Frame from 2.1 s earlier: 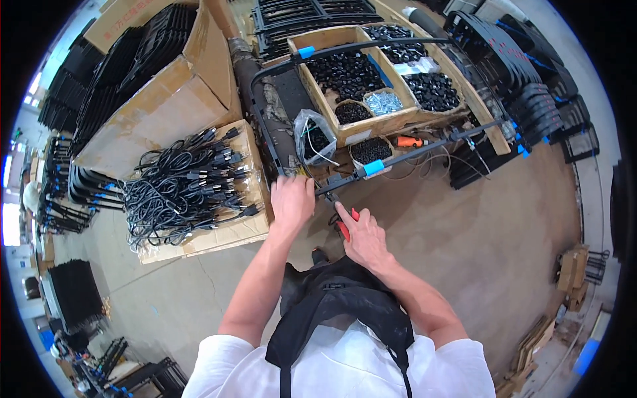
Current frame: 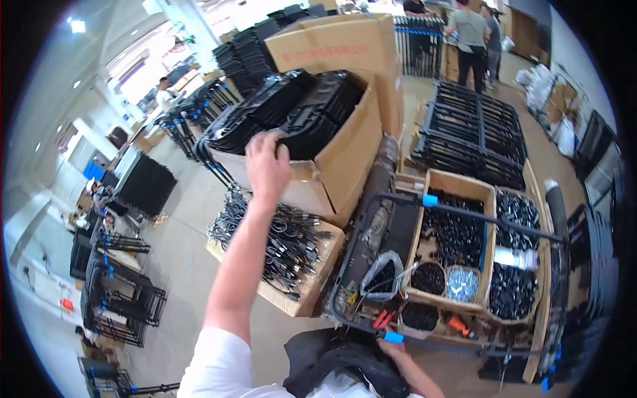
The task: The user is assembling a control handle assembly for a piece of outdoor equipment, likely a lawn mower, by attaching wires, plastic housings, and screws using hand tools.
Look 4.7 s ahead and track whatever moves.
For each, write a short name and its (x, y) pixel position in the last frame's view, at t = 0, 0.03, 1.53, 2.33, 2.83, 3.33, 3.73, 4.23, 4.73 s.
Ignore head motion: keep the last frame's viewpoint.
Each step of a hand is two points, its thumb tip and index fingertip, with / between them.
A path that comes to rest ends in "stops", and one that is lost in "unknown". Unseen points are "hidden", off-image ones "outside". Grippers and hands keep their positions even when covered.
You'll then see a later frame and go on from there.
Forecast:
black vented plastic housing cover: (314, 104) (312, 103) (368, 254) stops
orange pneumatic screwdriver: (459, 325) (459, 325) (459, 325) (459, 325) (462, 328) (472, 337) (469, 355) (457, 378) (474, 345)
handful of small black screws: hidden hidden hidden hidden hidden (422, 315) (421, 315) (418, 320) (405, 312)
left hand: (286, 163)/(282, 150) (271, 147)/(265, 131) (346, 298)/(339, 283) (394, 350)/(394, 347) (426, 324)/(426, 314) (424, 314)/(424, 310) (421, 309)/(424, 311) (419, 310)/(423, 312) (398, 343)/(398, 348)
right hand: (378, 336)/(386, 324) (380, 342)/(386, 334) (374, 293)/(386, 280) (446, 355)/(441, 360) (458, 321)/(452, 326) (475, 332)/(467, 329) (465, 357)/(460, 352) (446, 386)/(453, 369) (455, 351)/(468, 327)

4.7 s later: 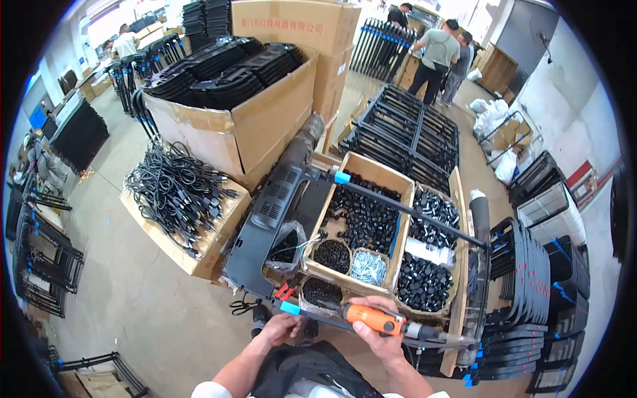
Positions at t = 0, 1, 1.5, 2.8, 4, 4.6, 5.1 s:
orange pneumatic screwdriver: (376, 320) (303, 238) (287, 228) (273, 193) (278, 198) (321, 290) (316, 313)
handful of small black screws: (304, 284) (266, 253) (270, 236) hidden hidden (281, 302) (288, 326)
left hand: (298, 318)/(299, 323) (264, 235)/(273, 240) (266, 221)/(278, 220) (258, 235)/(253, 225) (268, 259)/(278, 261) (275, 284)/(286, 288) (279, 308)/(293, 312)
right hand: (355, 326)/(369, 301) (286, 245)/(298, 219) (277, 236)/(283, 209) (259, 202)/(263, 182) (261, 208)/(265, 185) (307, 300)/(310, 273) (304, 320)/(304, 296)

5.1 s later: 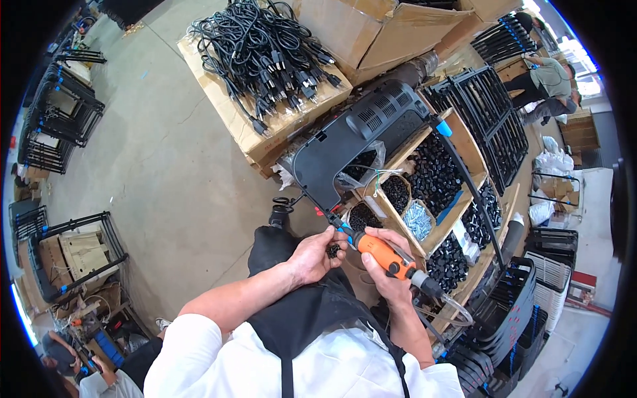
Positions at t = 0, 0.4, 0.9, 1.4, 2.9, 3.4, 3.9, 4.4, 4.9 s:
orange pneumatic screwdriver: (386, 257) (366, 237) (357, 229) (353, 222) (332, 198) (367, 182) (379, 180) (364, 173) (349, 152)
handful of small black screws: (332, 250) (309, 244) (310, 238) (312, 232) hidden hidden (315, 186) (316, 181) (313, 190)
left hand: (332, 227)/(344, 237) (312, 225)/(321, 233) (317, 219)/(324, 223) (317, 210)/(322, 219) (310, 206)/(320, 211) (314, 183)/(325, 187) (320, 166)/(329, 172) (318, 160)/(326, 164) (314, 169)/(325, 174)
right hand: (366, 257)/(380, 233) (345, 235)/(356, 212) (339, 229)/(347, 210) (336, 225)/(342, 202) (314, 201)/(317, 179) (343, 188)/(358, 156) (354, 184)/(371, 155) (341, 177)/(353, 147) (329, 156)/(340, 130)

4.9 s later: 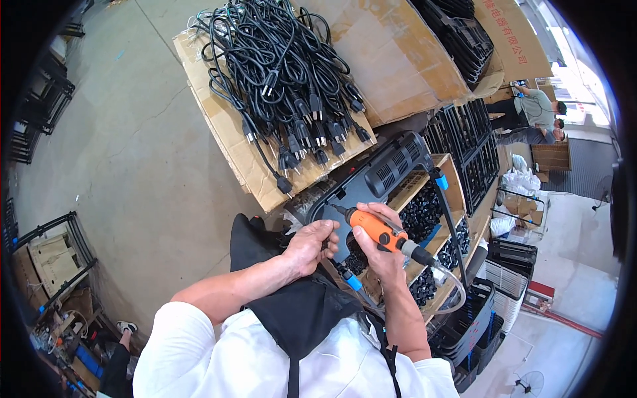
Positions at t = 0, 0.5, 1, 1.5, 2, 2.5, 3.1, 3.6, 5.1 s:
orange pneumatic screwdriver: (378, 231) (363, 227) (405, 235) (465, 232) (475, 183) (461, 164) (460, 166) (475, 171) (456, 143)
handful of small black screws: (325, 244) (318, 244) (331, 225) (405, 213) (413, 219) (407, 198) (415, 189) (418, 174) (412, 180)
left hand: (328, 223)/(337, 228) (323, 224)/(330, 230) (335, 204)/(342, 211) (410, 195)/(414, 201) (421, 207)/(424, 211) (415, 186)/(416, 190) (418, 171)/(421, 179) (418, 158)/(422, 162) (414, 161)/(418, 169)
right hand: (358, 230)/(372, 206) (345, 227)/(353, 208) (381, 234)/(397, 210) (450, 228)/(464, 211) (468, 181)/(473, 170) (454, 165)/(456, 156) (451, 168)/(452, 160) (466, 170)/(469, 156) (444, 148)/(447, 139)

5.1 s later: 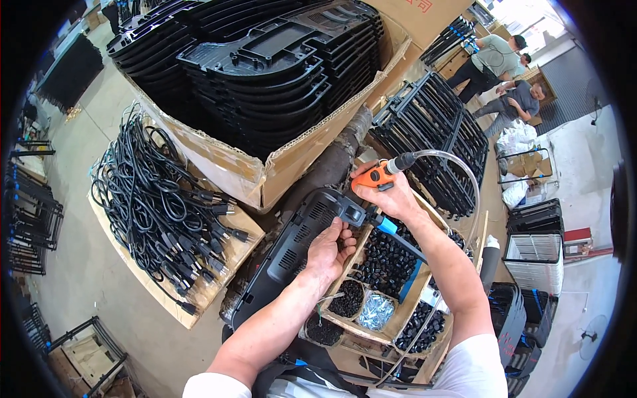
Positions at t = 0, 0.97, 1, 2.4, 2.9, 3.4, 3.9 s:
orange pneumatic screwdriver: (374, 177) (364, 203) (363, 203) (368, 215) (429, 382) outside (434, 367)
handful of small black screws: (340, 243) (321, 225) (321, 225) (314, 309) (307, 321) hidden hidden
left hand: (336, 219)/(346, 226) (312, 205)/(320, 208) (312, 204)/(320, 208) (313, 295)/(323, 294) (315, 308)/(322, 315) (331, 327)/(327, 322) (353, 263)/(359, 254)
right hand: (358, 193)/(360, 176) (343, 217)/(345, 183) (342, 216)/(344, 182) (347, 223)/(355, 191) (415, 378)/(435, 361) outside/(429, 391) (421, 366)/(431, 353)

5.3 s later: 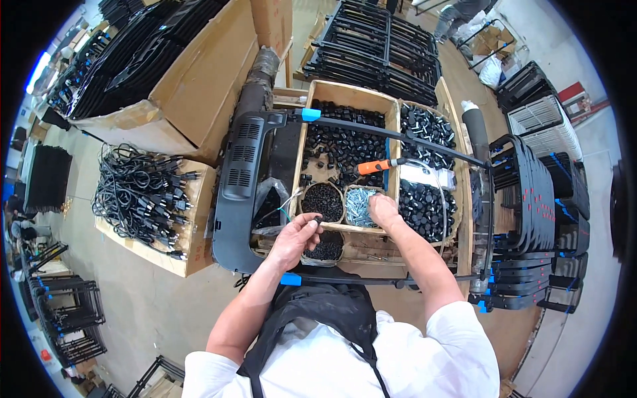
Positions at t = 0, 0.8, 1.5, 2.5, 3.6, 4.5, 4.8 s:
small black plastic cap: (317, 220) (306, 226) (274, 233) hidden hidden hidden hidden
silver bolt: (371, 198) (319, 216) hidden hidden hidden hidden hidden
left hand: (314, 223)/(318, 219) (304, 229)/(308, 224) (272, 231)/(282, 232) (228, 247)/(239, 238) (234, 189)/(253, 186) (266, 222)/(278, 220) (276, 219)/(286, 218)
right hand: (372, 205)/(373, 207) (323, 210)/(322, 208) (281, 239)/(272, 226) (228, 211)/(227, 204) (240, 176)/(236, 167) (269, 156)/(268, 151) (336, 189)/(336, 186)

